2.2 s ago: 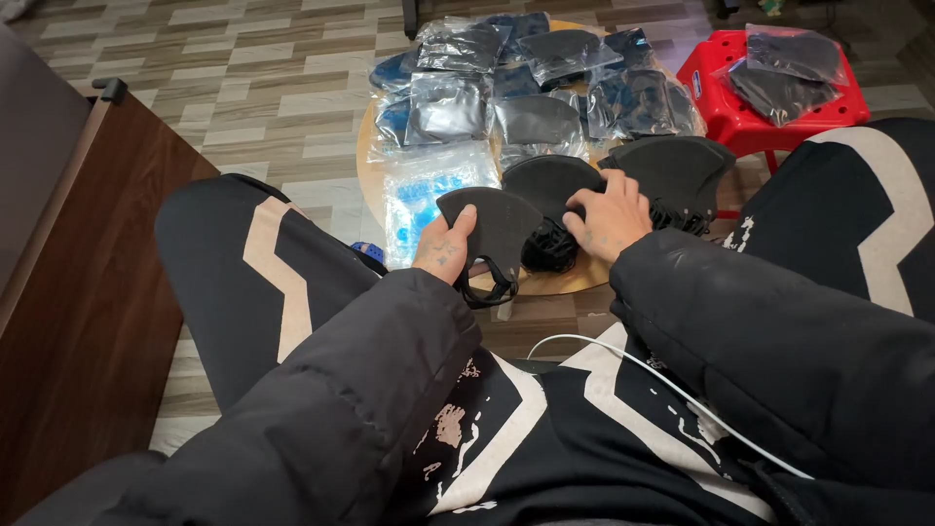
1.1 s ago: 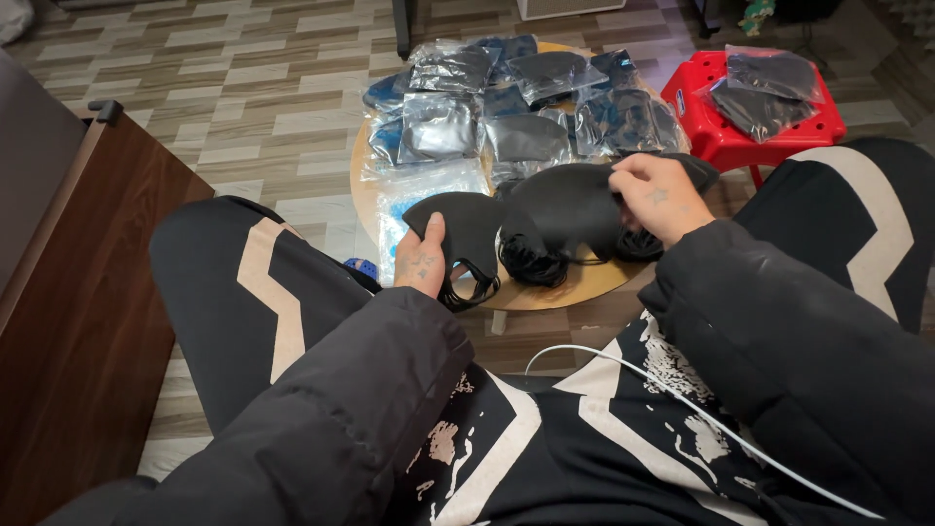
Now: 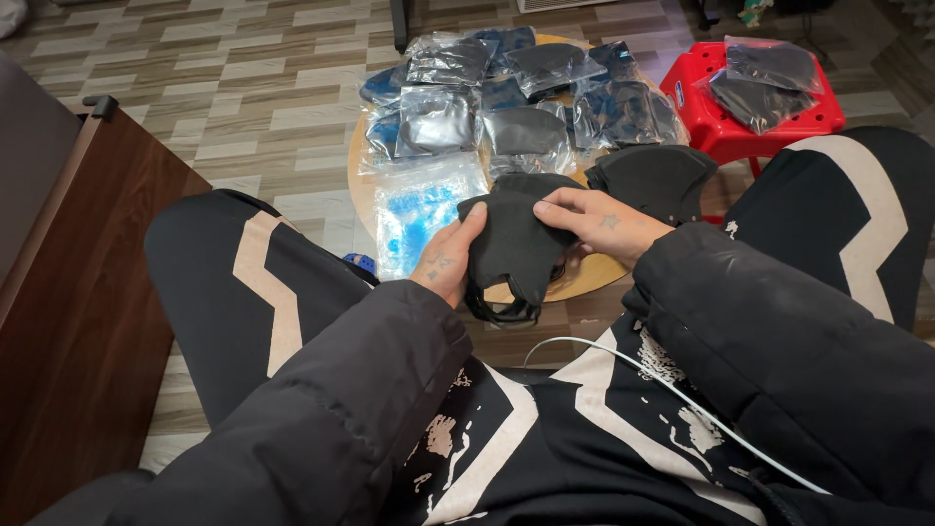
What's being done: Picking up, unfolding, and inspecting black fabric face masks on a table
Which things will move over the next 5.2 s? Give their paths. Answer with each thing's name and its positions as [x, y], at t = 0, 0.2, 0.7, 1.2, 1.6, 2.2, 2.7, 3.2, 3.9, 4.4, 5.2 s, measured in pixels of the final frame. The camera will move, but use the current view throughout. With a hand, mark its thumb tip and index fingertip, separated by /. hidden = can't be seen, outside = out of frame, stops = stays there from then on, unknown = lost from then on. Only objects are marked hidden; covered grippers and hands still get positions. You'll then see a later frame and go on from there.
stack of black fabric masks: [504, 251] [519, 237] [514, 231] [486, 233] [487, 234] [485, 234] [485, 234] [466, 223] [506, 239] [515, 229] [489, 233]
black fabric mask: hidden hidden hidden [535, 195] [535, 195] [544, 200] [547, 189] [525, 230] [515, 227] hidden hidden
left hand: [491, 202]/[489, 211] [461, 182]/[480, 180] [460, 175]/[485, 181] [473, 211]/[454, 217] [476, 212]/[454, 218] [487, 211]/[460, 217] [475, 210]/[453, 217] [455, 207]/[449, 211] [484, 185]/[483, 205] [450, 182]/[476, 172] [470, 213]/[457, 220]
right hand: [535, 206]/[533, 217] [543, 202]/[540, 221] [540, 192]/[533, 213] [548, 214]/[550, 217] [549, 234]/[549, 227] [580, 200]/[584, 189] [593, 177]/[585, 174] [560, 200]/[550, 195] [545, 210]/[551, 204] [539, 196]/[528, 216] [543, 203]/[544, 217]

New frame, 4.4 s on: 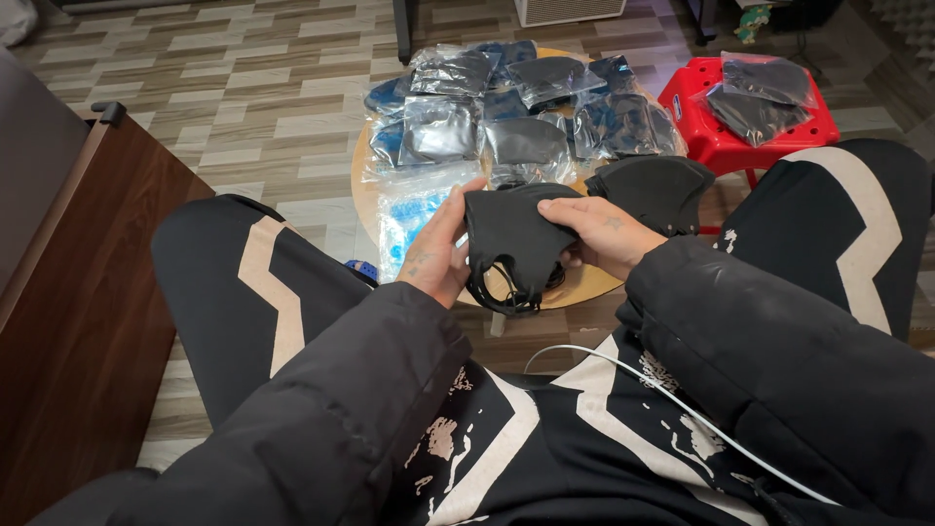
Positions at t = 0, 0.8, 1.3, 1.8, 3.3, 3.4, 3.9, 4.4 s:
stack of black fabric masks: [517, 237] [491, 241] [490, 241] [490, 240] [510, 249] [512, 248] [520, 237] [516, 247]
black fabric mask: hidden [542, 204] [542, 204] [550, 213] [517, 240] [517, 242] hidden hidden
left hand: [455, 190]/[480, 181] [473, 221]/[460, 228] [474, 222]/[453, 228] [474, 225]/[450, 231] [487, 199]/[490, 228] [493, 213]/[490, 227] [461, 193]/[487, 188] [501, 227]/[500, 232]
right hand: [541, 205]/[530, 225] [545, 212]/[546, 226] [555, 242]/[555, 234] [581, 215]/[583, 195] [531, 221]/[532, 211] [535, 213]/[529, 216] [533, 208]/[523, 231] [524, 204]/[522, 222]

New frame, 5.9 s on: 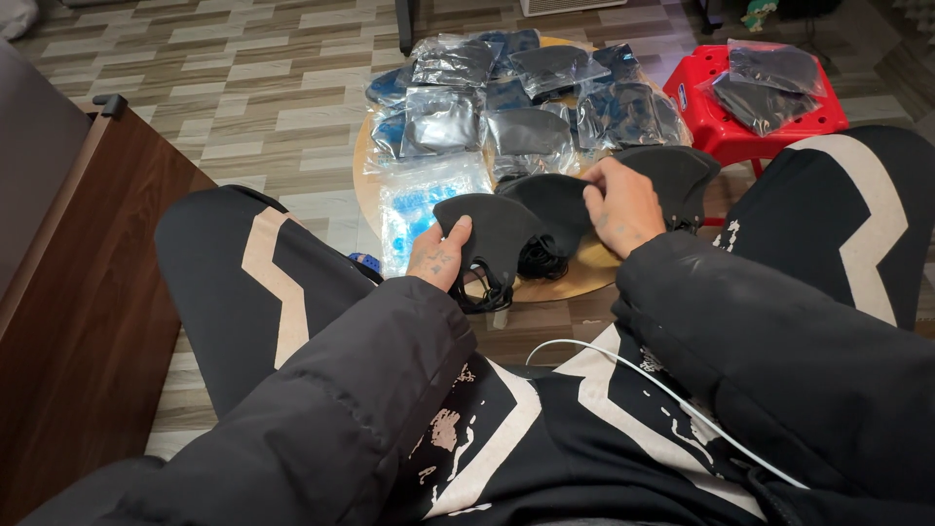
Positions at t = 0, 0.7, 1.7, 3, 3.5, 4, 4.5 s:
stack of black fabric masks: [489, 231] [490, 245] [518, 226] [482, 225] [481, 226] [477, 221] [488, 246]
black fabric mask: [554, 203] [513, 228] hidden hidden hidden hidden hidden
black fabric mask: hidden hidden hidden [542, 199] [541, 204] [560, 191] [510, 229]
left hand: [479, 213]/[451, 219] [486, 207]/[464, 209] [451, 180]/[481, 180] [459, 213]/[438, 218] [464, 211]/[439, 217] [453, 209]/[431, 215] [481, 213]/[466, 211]
right hand: [591, 193]/[587, 185] [548, 215]/[551, 208] [540, 199]/[534, 224] [548, 241]/[551, 235] [567, 216]/[572, 205] [600, 172]/[597, 164] [544, 222]/[542, 206]

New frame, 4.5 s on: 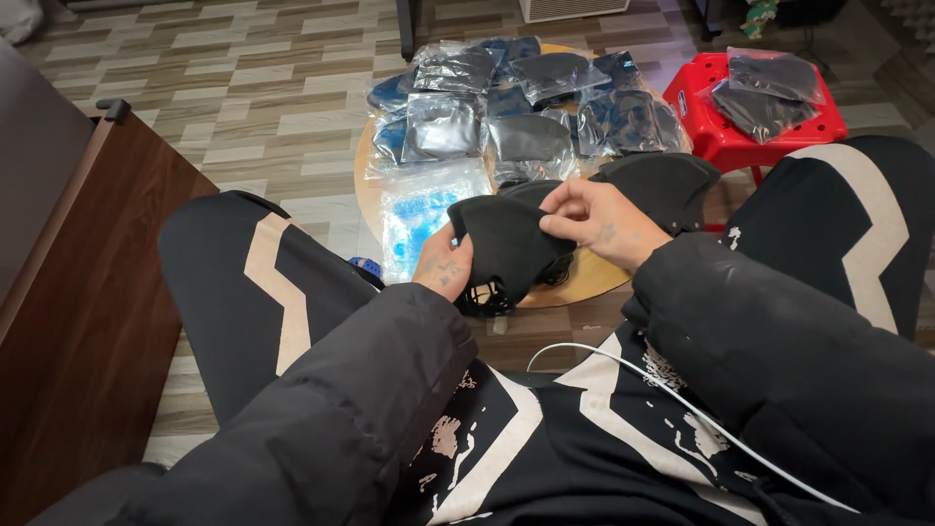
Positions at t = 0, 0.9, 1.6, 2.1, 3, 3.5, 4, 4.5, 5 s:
stack of black fabric masks: [489, 251] [522, 233] [534, 251] [543, 219] [559, 215] [558, 214] [555, 214] [547, 203] [556, 164]
clear plastic bag: hidden hidden hidden [435, 215] [441, 221] [445, 218] [447, 223] [445, 221] [503, 228]
left hand: [483, 218]/[468, 215] [470, 186]/[481, 202] [512, 230]/[508, 223] [485, 212]/[471, 211] [411, 242]/[403, 248] [410, 218]/[406, 211] [464, 215]/[434, 204] [468, 201]/[460, 205] [512, 216]/[499, 217]
right hand: [546, 227]/[544, 211] [543, 204]/[537, 221] [534, 207]/[537, 222] [551, 204]/[555, 200] [564, 198]/[571, 197] [562, 199]/[570, 197] [562, 200]/[568, 197] [548, 188]/[549, 178] [561, 158]/[541, 141]

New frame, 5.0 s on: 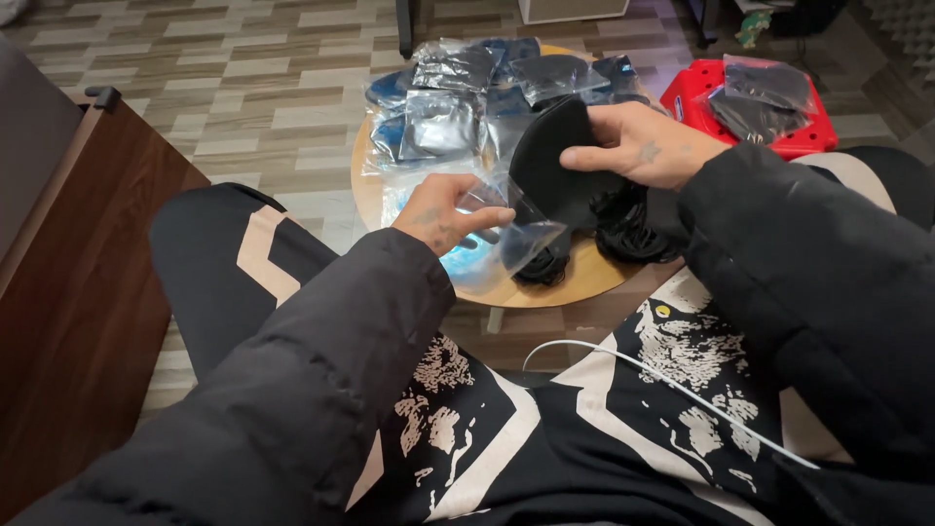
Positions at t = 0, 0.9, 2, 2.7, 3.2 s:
stack of black fabric masks: [558, 164] [543, 252] [547, 227] [492, 158] [560, 138]
clear plastic bag: [504, 226] [521, 252] [541, 220] [492, 140] [558, 115]
left hand: [513, 215]/[500, 216] [529, 230]/[523, 216] [505, 200]/[491, 191] [456, 153]/[450, 146] [518, 161]/[519, 158]
right hand: [564, 158]/[543, 141] [553, 243]/[549, 232] [561, 220]/[552, 208] [625, 147]/[610, 149] [584, 178]/[582, 177]

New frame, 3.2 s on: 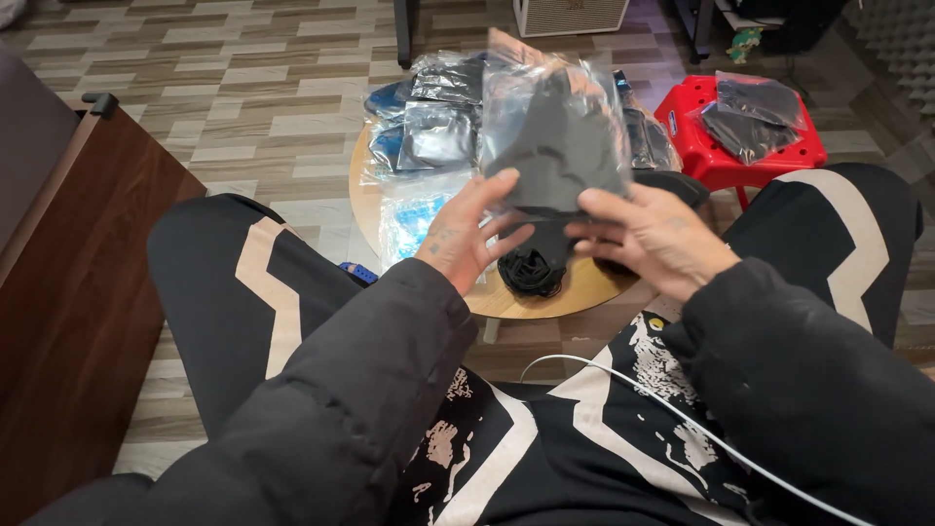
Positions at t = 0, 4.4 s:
left hand: [517, 176]/[517, 172] [491, 259]/[488, 257]

